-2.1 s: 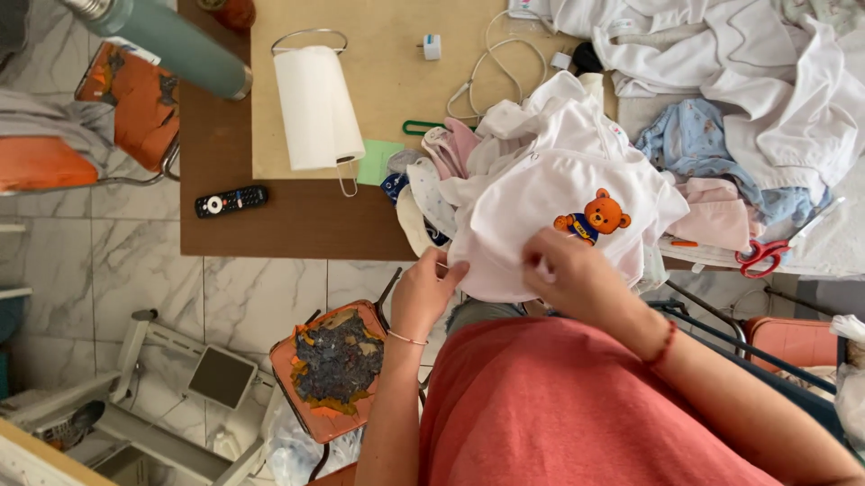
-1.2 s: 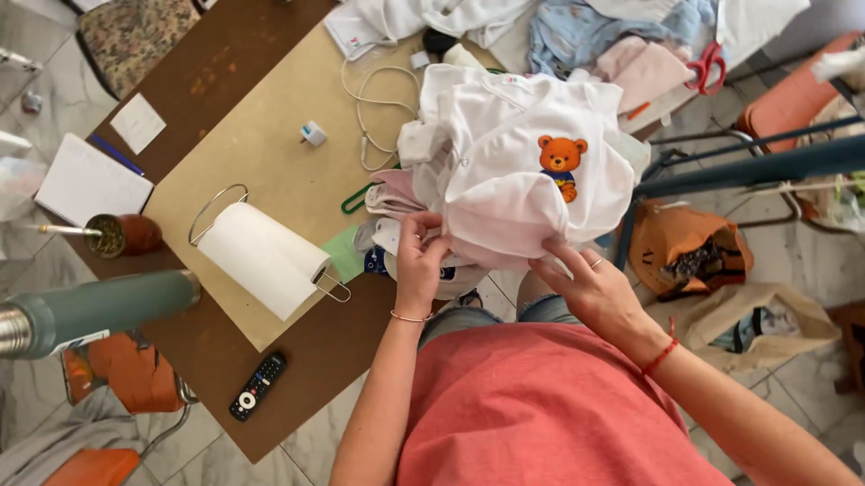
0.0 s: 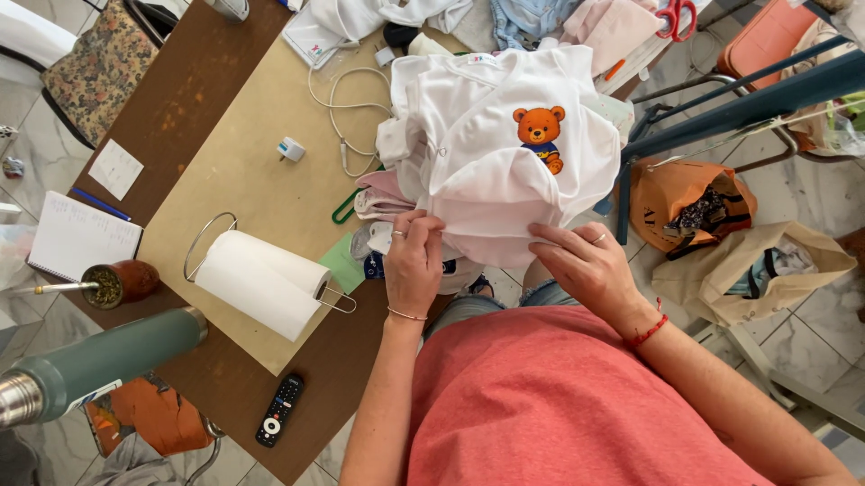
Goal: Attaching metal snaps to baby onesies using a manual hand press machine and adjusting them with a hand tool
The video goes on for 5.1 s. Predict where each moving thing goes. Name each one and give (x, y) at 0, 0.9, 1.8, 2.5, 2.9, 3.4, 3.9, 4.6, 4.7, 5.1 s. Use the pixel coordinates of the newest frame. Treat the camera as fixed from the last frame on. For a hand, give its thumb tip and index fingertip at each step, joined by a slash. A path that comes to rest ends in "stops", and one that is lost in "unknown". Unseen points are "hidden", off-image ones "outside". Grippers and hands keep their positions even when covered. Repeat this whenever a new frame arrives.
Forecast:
small orange marking pencil: (615, 69) (615, 69) (615, 69) (615, 69) (615, 69) (615, 69) (615, 69) (633, 62) (636, 61) (544, 218)
left hand: (435, 226)/(439, 228) (476, 249)/(473, 274) (497, 236)/(476, 228) (494, 238)/(472, 226) (494, 238)/(476, 231) (499, 246)/(483, 240) (495, 249)/(481, 239) (495, 239)/(490, 245) stops
right hand: (542, 249)/(533, 249) (525, 266)/(518, 258) (515, 242)/(520, 241) (540, 261)/(572, 251) (513, 244)/(526, 237) (515, 239)/(537, 239) (535, 242)/(540, 248) (622, 74)/(627, 69) (631, 72)/(639, 63) (543, 232)/(529, 210)

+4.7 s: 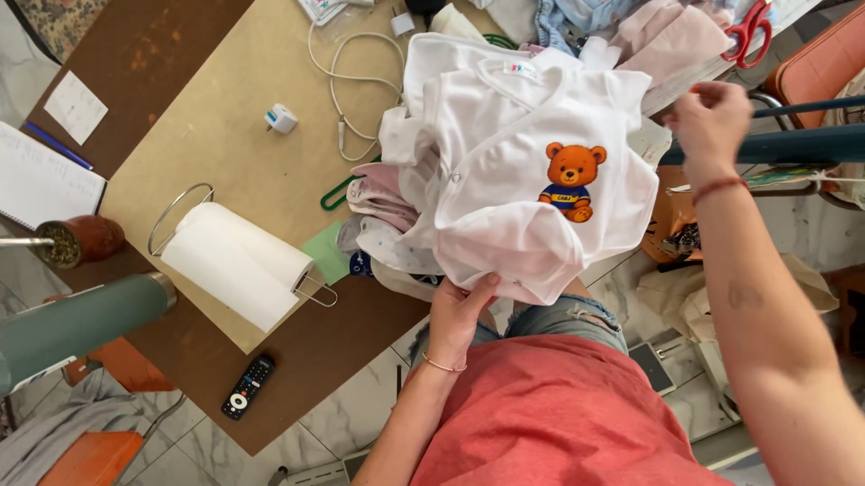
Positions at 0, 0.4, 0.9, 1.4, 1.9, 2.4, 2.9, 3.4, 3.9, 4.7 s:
small orange marking pencil: (695, 90) (561, 298) (498, 289) (497, 288) hidden hidden hidden (526, 283) (522, 280) (556, 280)
left hand: (494, 275)/(490, 274) (490, 276)/(487, 271) (486, 276)/(485, 277) (485, 278)/(484, 285) (485, 274)/(484, 285) (477, 271)/(476, 281) (493, 282)/(485, 270) (492, 279)/(492, 264) (493, 280)/(494, 268) (495, 288)/(489, 287)
right hand: (684, 99)/(696, 89) (554, 302)/(544, 277) (498, 286)/(496, 280) (497, 288)/(491, 285) (540, 283)/(515, 277) (499, 295)/(511, 292) (518, 289)/(514, 285) (520, 290)/(524, 284) (532, 281)/(521, 283) (567, 285)/(562, 285)

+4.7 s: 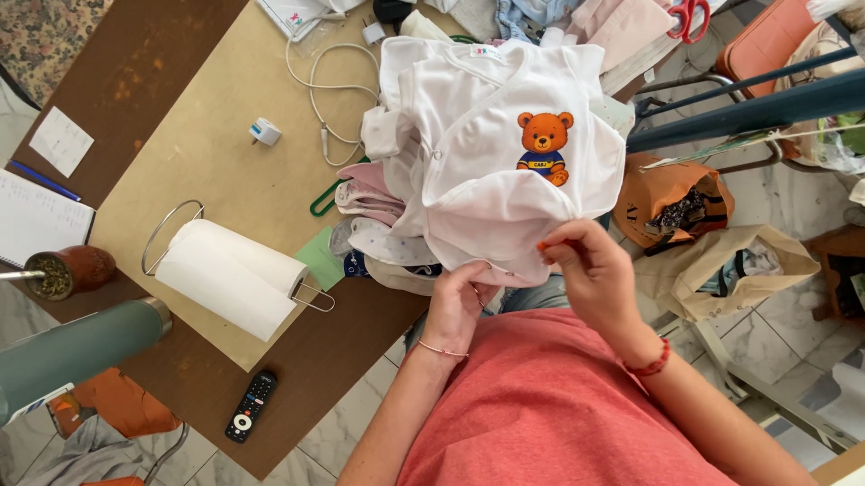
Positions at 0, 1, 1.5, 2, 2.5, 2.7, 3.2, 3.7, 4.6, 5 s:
white baby onesie with teddy bear print: (514, 159) (514, 152) (726, 197) outside outside outside outside outside outside outside
small orange marking pencil: (543, 247) (606, 116) (631, 64) stops
left hand: (486, 261)/(480, 262) (548, 230)/(529, 227) unknown
right hand: (552, 241)/(547, 241) (649, 49)/(637, 55) (730, 74)/(731, 64) outside outside outside outside outside outside outside

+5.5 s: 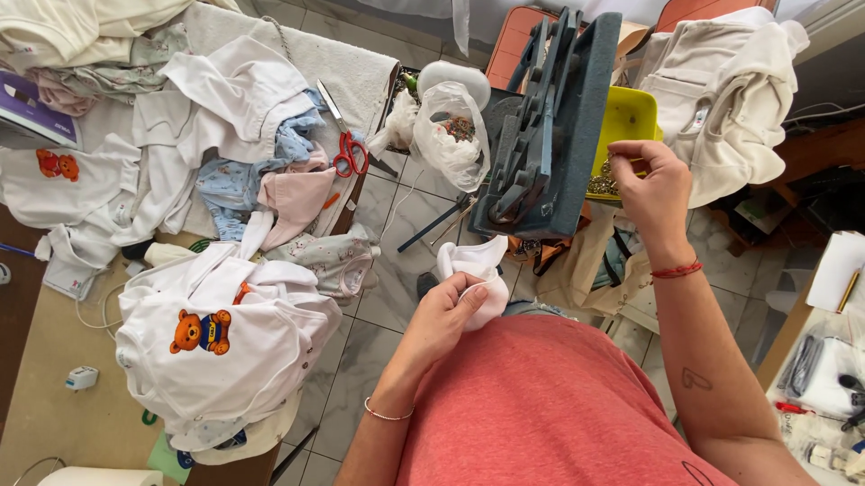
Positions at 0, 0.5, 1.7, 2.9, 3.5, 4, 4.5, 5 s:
white baby onesie with teddy bear print: (476, 277) (486, 282) (490, 268) (464, 206) (450, 216) (462, 269) (512, 272) (650, 326)
small metal snap: hidden hidden hidden hidden hidden (481, 273) (526, 286) (626, 305)
left hand: (485, 285)/(495, 293) (492, 294)/(501, 288) (480, 246)/(482, 247) (460, 218)/(463, 220) (456, 231)/(459, 228) (469, 275)/(479, 274) (523, 289)/(522, 302) (621, 301)/(610, 318)
right hand: (615, 156)/(611, 147) (511, 268)/(490, 272) (495, 242)/(488, 236) (536, 220)/(534, 213) (486, 234)/(486, 221) (489, 282)/(489, 271) (556, 271)/(540, 266) (695, 341)/(665, 347)

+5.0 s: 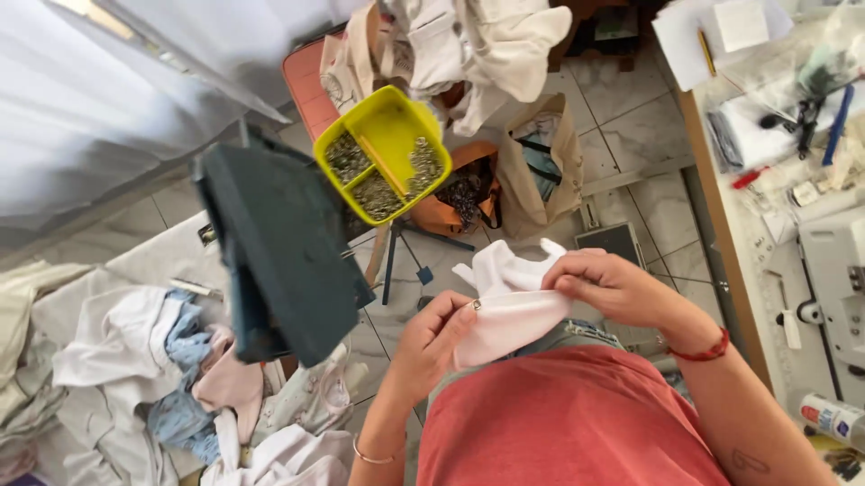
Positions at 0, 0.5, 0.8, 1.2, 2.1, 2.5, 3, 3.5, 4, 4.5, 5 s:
white baby onesie with teddy bear print: (511, 300) (748, 257) (757, 245) (771, 241) (758, 232) (770, 225) (807, 241) (794, 231) (766, 240) (793, 234) (804, 224)
metal hand tool with white handle: hidden hidden hidden hidden (823, 304) (804, 305) (796, 308) (790, 311) (770, 320) (774, 320) (816, 301)
small metal snap: (476, 305) hidden hidden hidden (797, 261) (800, 256) (814, 262) (829, 269) (805, 279) (816, 275) (828, 270)
left hand: (467, 309)/(475, 324) (707, 295)/(698, 315) (762, 289)/(763, 308) (794, 290)/(789, 301) (798, 271)/(790, 272) (798, 266)/(793, 267) outside (832, 283)/(822, 281) (808, 294)/(802, 294) (826, 285)/(827, 291) (844, 276)/(833, 275)
right hand: (553, 282)/(545, 296) (714, 233)/(708, 224) (761, 257)/(758, 263) (794, 324)/(800, 310) (818, 323)/(815, 274) (804, 326)/(792, 280) (788, 314)/(796, 320) (808, 333)/(799, 340) (782, 344)/(806, 359) (781, 344)/(810, 359) (828, 319)/(838, 346)

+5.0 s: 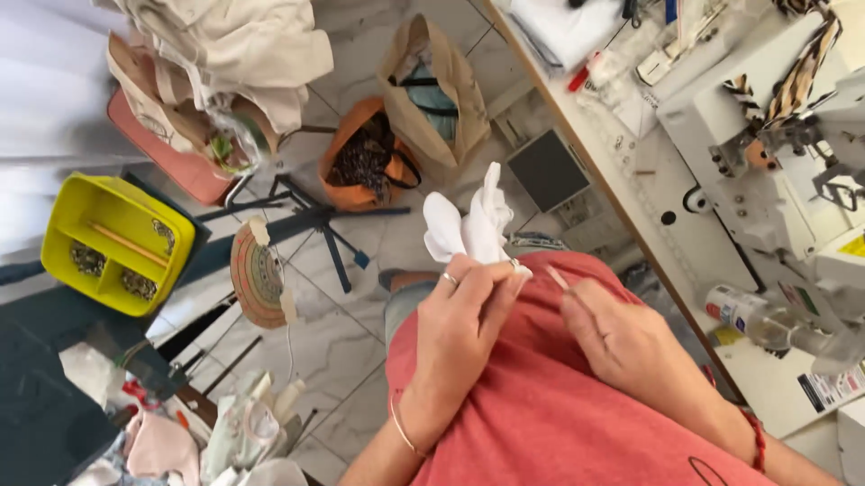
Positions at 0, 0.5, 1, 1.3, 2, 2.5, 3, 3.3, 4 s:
white baby onesie with teddy bear print: (470, 227) (474, 224) (484, 220) (477, 214) (482, 224) (482, 229) (502, 245) (515, 247) (514, 239)
metal hand tool with white handle: (558, 279) (549, 282) (538, 279) (540, 267) (609, 160) (569, 272) (580, 282) (589, 285) (607, 296)
left hand: (515, 283)/(515, 278) (522, 276)/(520, 272) (515, 268)/(515, 280) (517, 258)/(514, 273) (520, 291)/(516, 305) (528, 312)/(521, 310) (527, 295)/(544, 303) (533, 298)/(556, 313) (544, 319)/(542, 317)
right hand: (565, 303)/(585, 327) (564, 308)/(583, 322) (548, 303)/(567, 320) (547, 292)/(562, 306) (600, 190)/(591, 229) (538, 305)/(518, 277) (553, 312)/(551, 306) (566, 325)/(585, 315) (578, 317)/(592, 320)

